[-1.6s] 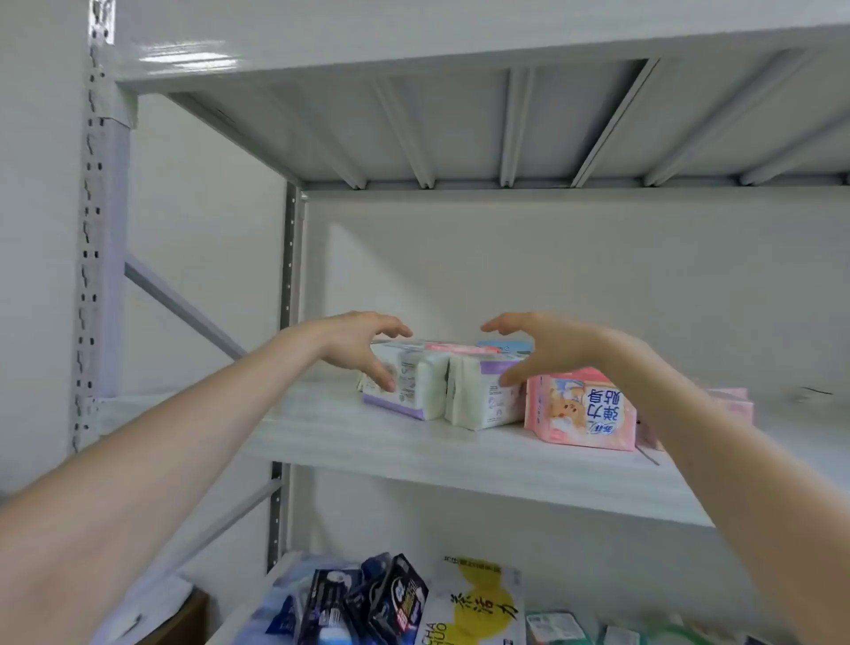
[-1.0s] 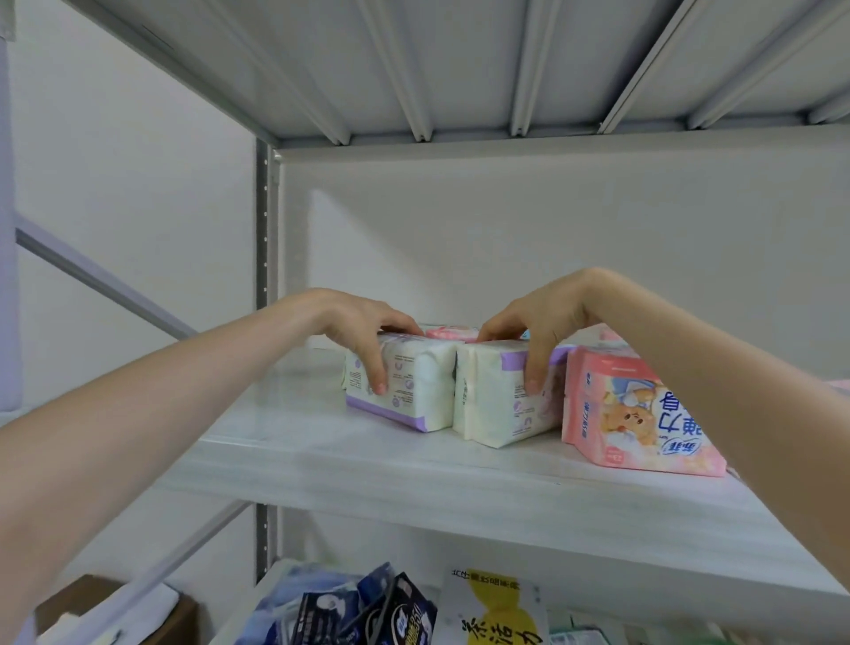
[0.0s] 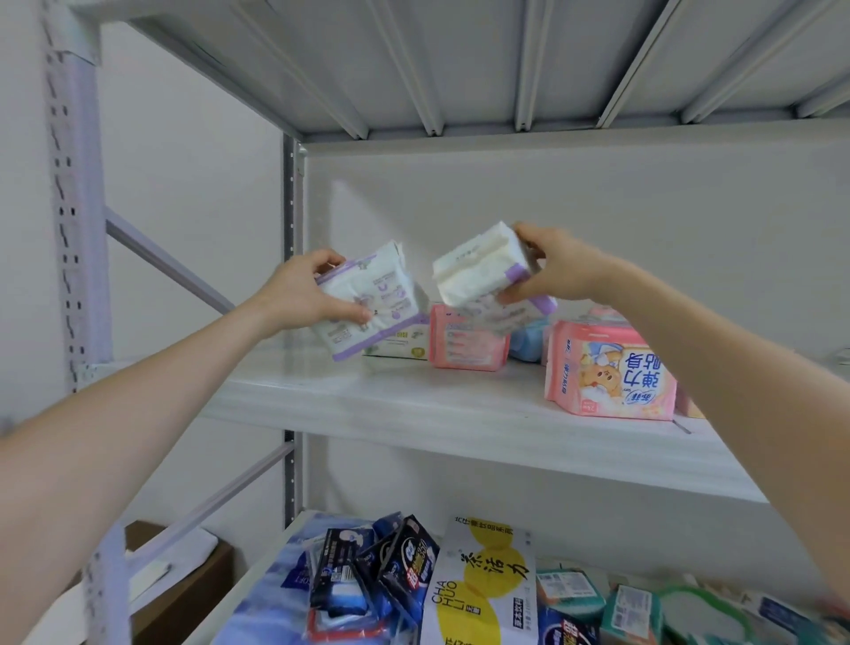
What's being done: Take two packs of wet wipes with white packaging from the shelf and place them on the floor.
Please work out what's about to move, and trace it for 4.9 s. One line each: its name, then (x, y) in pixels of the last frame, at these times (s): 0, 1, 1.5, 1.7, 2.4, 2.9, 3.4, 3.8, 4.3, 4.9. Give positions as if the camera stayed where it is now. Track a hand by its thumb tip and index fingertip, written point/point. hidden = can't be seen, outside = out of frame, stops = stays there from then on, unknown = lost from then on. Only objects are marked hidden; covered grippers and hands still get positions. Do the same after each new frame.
white and purple wipes pack: (371, 302) outside hidden hidden outside outside outside outside outside outside
white and purple wipes pack: (491, 279) outside hidden hidden hidden outside outside outside outside outside
left hand: (371, 319)/(355, 278) outside/(197, 608) unknown
right hand: (503, 300)/(501, 256) outside/(666, 644) unknown

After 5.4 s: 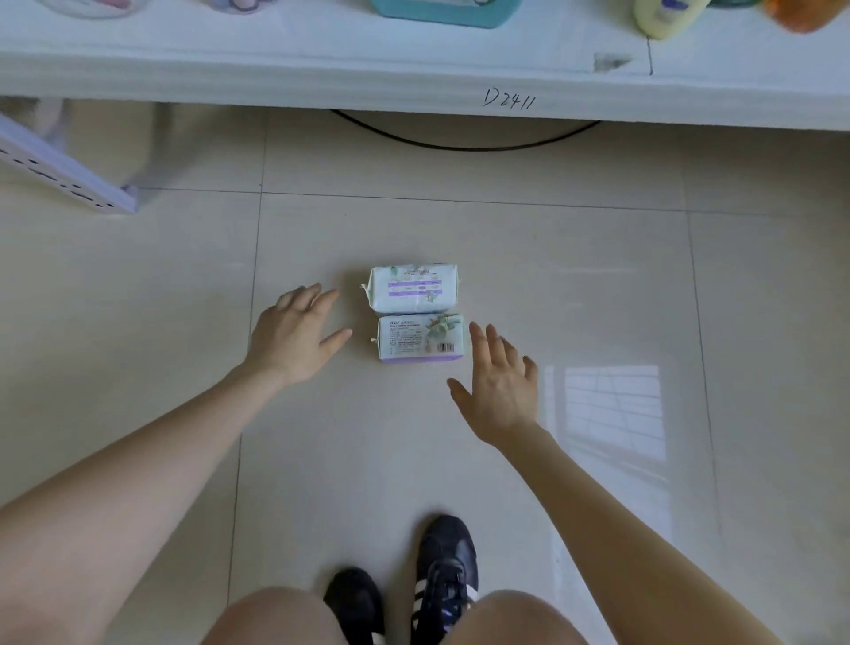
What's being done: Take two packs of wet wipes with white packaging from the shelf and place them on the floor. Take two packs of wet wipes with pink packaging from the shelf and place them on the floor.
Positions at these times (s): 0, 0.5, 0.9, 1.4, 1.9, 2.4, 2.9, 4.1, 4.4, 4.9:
left hand: (347, 326)/(331, 286) (302, 398)/(292, 299) unknown
right hand: (450, 373)/(480, 319) (527, 422)/(569, 305) unknown

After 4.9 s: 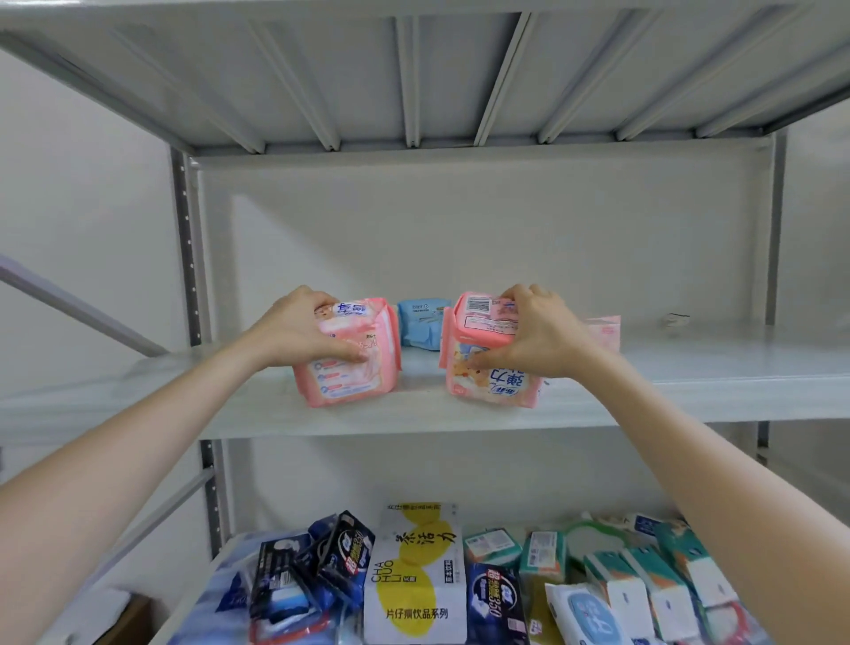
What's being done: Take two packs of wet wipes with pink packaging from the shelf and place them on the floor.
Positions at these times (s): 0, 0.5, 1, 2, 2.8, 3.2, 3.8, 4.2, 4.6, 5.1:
pink wipes pack with bear print: (348, 352) (360, 365) outside outside outside outside outside outside outside outside
pink wipes pack with bear print: (491, 350) (518, 365) (598, 643) outside outside outside outside outside outside outside
left hand: (365, 354)/(346, 317) (377, 377)/(340, 321) outside/(354, 599) outside outside outside outside outside outside outside
right hand: (464, 361)/(500, 302) (495, 363)/(549, 330) outside/(636, 587) outside outside outside outside outside outside outside

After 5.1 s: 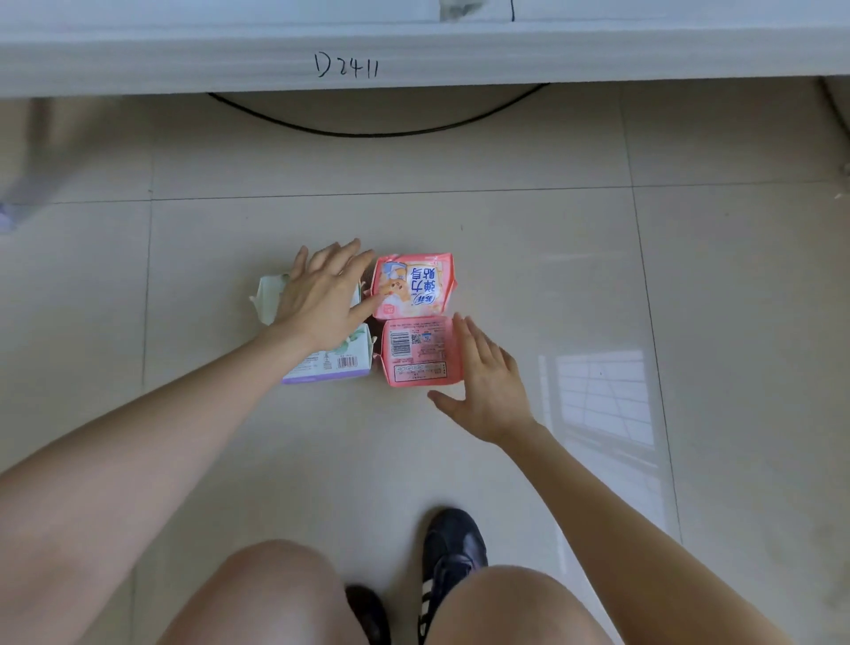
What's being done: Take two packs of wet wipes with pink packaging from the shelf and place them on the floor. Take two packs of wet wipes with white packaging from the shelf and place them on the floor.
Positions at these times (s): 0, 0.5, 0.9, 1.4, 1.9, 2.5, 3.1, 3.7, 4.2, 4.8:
left hand: (381, 293)/(368, 249) (334, 378)/(317, 291) unknown
right hand: (427, 390)/(462, 315) (475, 436)/(508, 321) unknown

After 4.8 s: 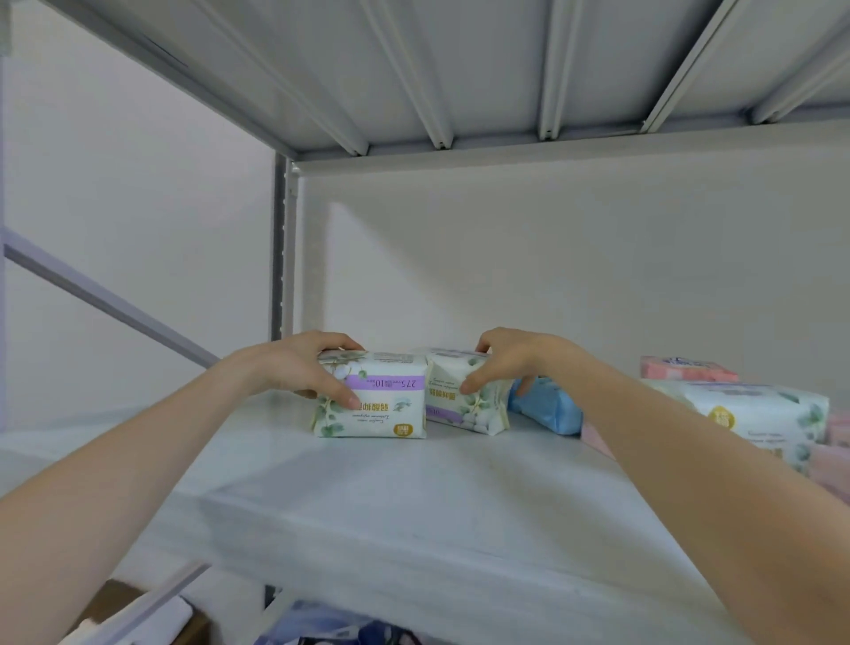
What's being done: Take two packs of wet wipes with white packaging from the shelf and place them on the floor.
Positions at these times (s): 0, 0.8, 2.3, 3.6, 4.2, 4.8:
white and purple wipes pack: (372, 395) (266, 404) hidden hidden hidden hidden
white and purple wipes pack: (465, 391) (510, 378) hidden hidden hidden hidden
left hand: (358, 407)/(367, 360) (255, 450)/(247, 362) unknown
right hand: (464, 389)/(476, 359) (521, 400)/(569, 381) unknown

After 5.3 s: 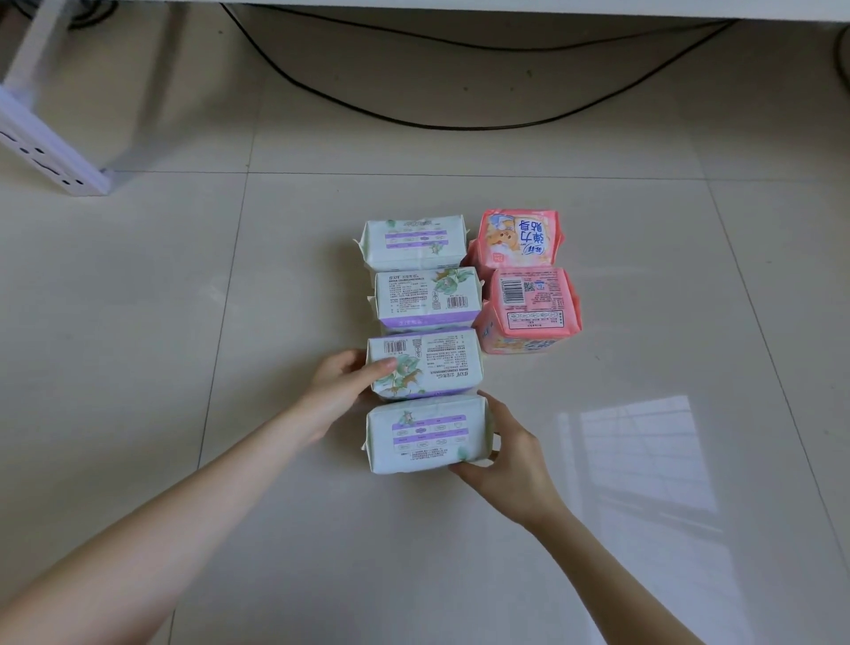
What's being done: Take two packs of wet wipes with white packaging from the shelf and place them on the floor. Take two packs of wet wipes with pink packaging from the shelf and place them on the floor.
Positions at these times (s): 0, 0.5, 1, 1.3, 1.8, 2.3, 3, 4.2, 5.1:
left hand: (393, 363)/(391, 362) (383, 371)/(380, 373) (313, 490)/(298, 442) (247, 575)/(259, 405) unknown
right hand: (449, 454)/(458, 396) (453, 462)/(486, 396) (509, 514)/(545, 405) (673, 546)/(694, 306) unknown

